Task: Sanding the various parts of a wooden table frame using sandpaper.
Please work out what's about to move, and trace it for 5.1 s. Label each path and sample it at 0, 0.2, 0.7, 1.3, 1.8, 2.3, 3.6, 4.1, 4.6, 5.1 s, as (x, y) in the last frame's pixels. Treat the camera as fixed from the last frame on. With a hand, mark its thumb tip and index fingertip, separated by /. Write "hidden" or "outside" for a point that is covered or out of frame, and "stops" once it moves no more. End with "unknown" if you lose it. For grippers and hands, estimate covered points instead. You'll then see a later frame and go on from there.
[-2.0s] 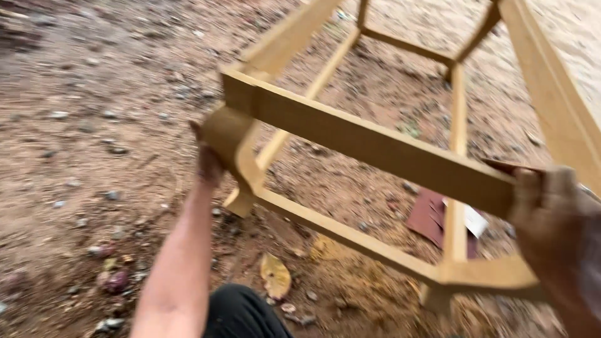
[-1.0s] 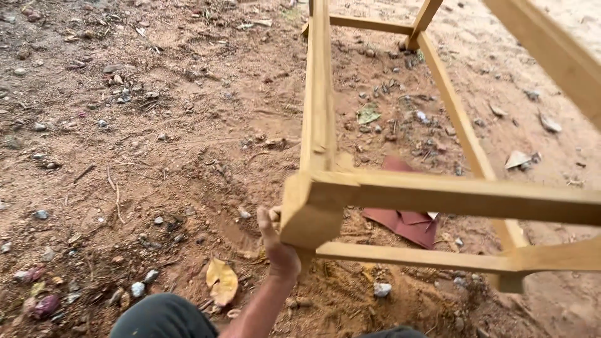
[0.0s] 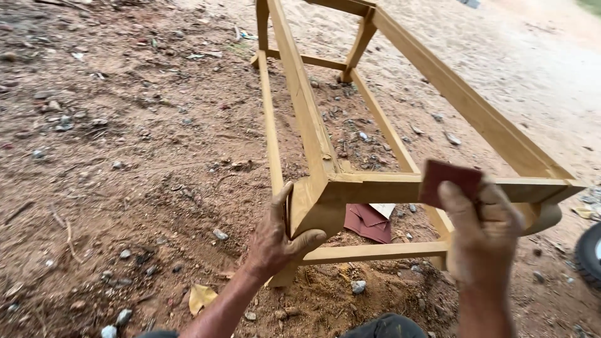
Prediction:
wooden table frame: (385, 141) (372, 138) (358, 139) (365, 139) (365, 140) (369, 139) (380, 142) stops
small folded red-brown sandpaper: (449, 184) (391, 176) (382, 182) (335, 179) (405, 185) (381, 179) (342, 181) (379, 190) (408, 190) (337, 183)
right hand: (447, 192)/(448, 197) (392, 184)/(395, 178) (369, 195)/(366, 174) (351, 202)/(350, 182) (391, 193)/(382, 170) (368, 197)/(358, 170) (359, 199)/(352, 175) (374, 200)/(365, 179) (396, 203)/(390, 183) (348, 198)/(341, 178)

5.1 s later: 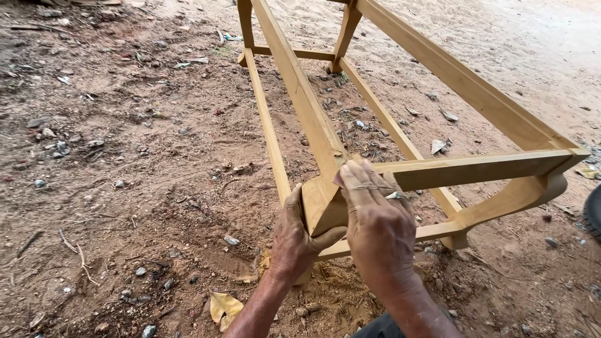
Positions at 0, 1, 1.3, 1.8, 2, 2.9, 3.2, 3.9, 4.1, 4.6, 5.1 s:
small folded red-brown sandpaper: (347, 177) (413, 175) (353, 176) (393, 170) (342, 171) (340, 174) (353, 175) (393, 173) (339, 177) (364, 177) (409, 170)
right hand: (361, 191)/(352, 172) (388, 191)/(378, 171) (362, 192)/(353, 168) (386, 186)/(370, 163) (362, 190)/(352, 163) (349, 194)/(344, 169) (357, 199)/(350, 170) (380, 192)/(372, 174) (348, 194)/(344, 174) (366, 194)/(361, 171) (403, 195)/(394, 173)

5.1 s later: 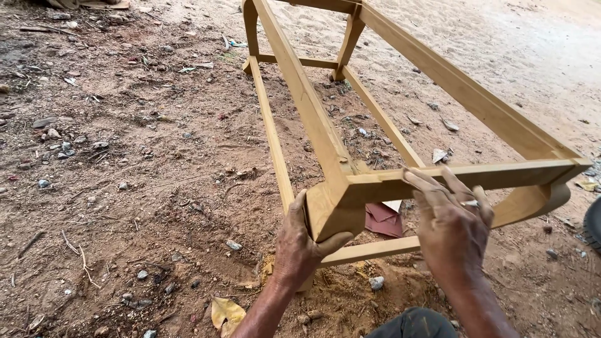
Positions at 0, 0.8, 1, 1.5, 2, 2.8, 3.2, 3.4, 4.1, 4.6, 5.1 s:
small folded red-brown sandpaper: (415, 180) (409, 179) (349, 182) (368, 180) (403, 176) (404, 179) (409, 175) (349, 179) (399, 183) (353, 180) (352, 181)
right hand: (408, 205)/(399, 183) (397, 199)/(389, 178) (361, 201)/(355, 179) (378, 199)/(371, 174) (387, 199)/(378, 178) (396, 199)/(381, 176) (400, 197)/(388, 175) (364, 199)/(354, 172) (397, 196)/(393, 174) (359, 194)/(355, 172) (359, 197)/(357, 176)

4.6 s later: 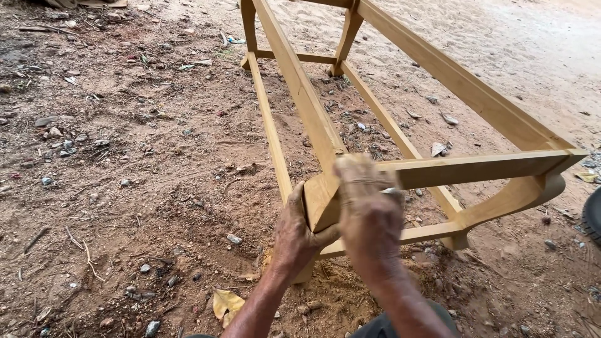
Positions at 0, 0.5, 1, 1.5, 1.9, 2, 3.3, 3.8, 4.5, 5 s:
wooden table frame: (383, 133) (386, 134) (391, 133) (399, 132) (414, 137) (417, 136) (429, 136) (433, 137) (424, 136) (416, 131)
small folded red-brown sandpaper: (347, 171) (347, 172) (353, 170) (354, 170) hidden hidden hidden (376, 280) (439, 234) (443, 169)
left hand: (345, 231)/(300, 181) (345, 232)/(300, 182) (345, 231)/(302, 182) (350, 232)/(305, 185) (361, 234)/(318, 186) (361, 235)/(317, 187) (497, 205)/(471, 155) (504, 207)/(473, 209) (360, 195)/(369, 167) (339, 246)/(334, 215)
right hand: (354, 184)/(349, 162) (353, 187)/(351, 167) (368, 185)/(365, 162) (370, 181)/(364, 161) (522, 187)/(513, 187) (516, 202)/(506, 204) unknown

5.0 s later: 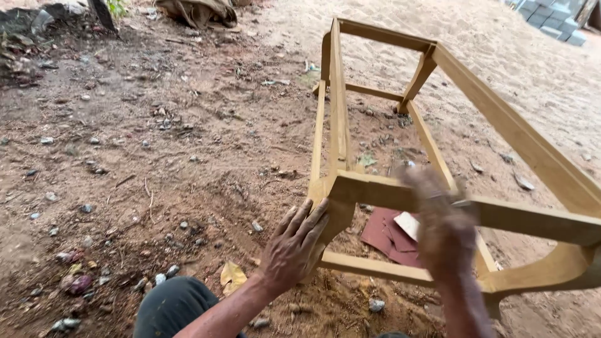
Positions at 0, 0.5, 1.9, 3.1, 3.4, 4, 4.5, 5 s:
wooden table frame: (427, 160) (427, 157) (408, 158) (385, 154) (386, 156) (389, 157) (392, 156) (388, 160)
small folded red-brown sandpaper: (418, 186) (464, 201) (391, 227) (375, 187) (366, 188) (345, 184) (347, 184) (388, 193)
left hand: (324, 241)/(324, 211) (346, 226)/(338, 192) (342, 231)/(330, 196) (337, 231)/(305, 180) stops
right hand: (419, 189)/(406, 170) (459, 238)/(473, 224) (393, 233)/(391, 229) (381, 202)/(369, 175) (375, 197)/(355, 174) (358, 195)/(350, 172) (359, 196)/(344, 168) (386, 205)/(379, 179)

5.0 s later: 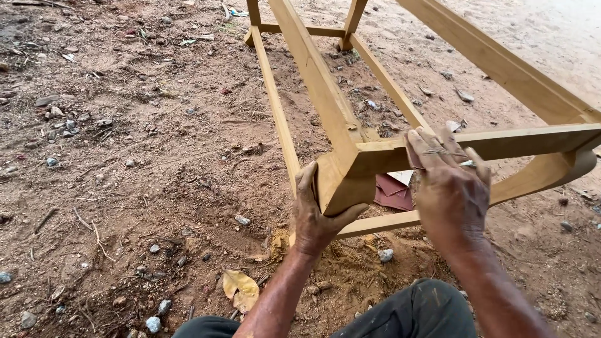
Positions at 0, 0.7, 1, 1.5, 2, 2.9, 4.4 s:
small folded red-brown sandpaper: (420, 152) (411, 151) (373, 161) (427, 151) (379, 159) (364, 156) (385, 159)
right hand: (418, 166)/(407, 139) (421, 168)/(388, 141) (383, 176)/(365, 144) (425, 164)/(402, 137) (384, 173)/(379, 143) (364, 176)/(360, 145) (390, 175)/(381, 147)

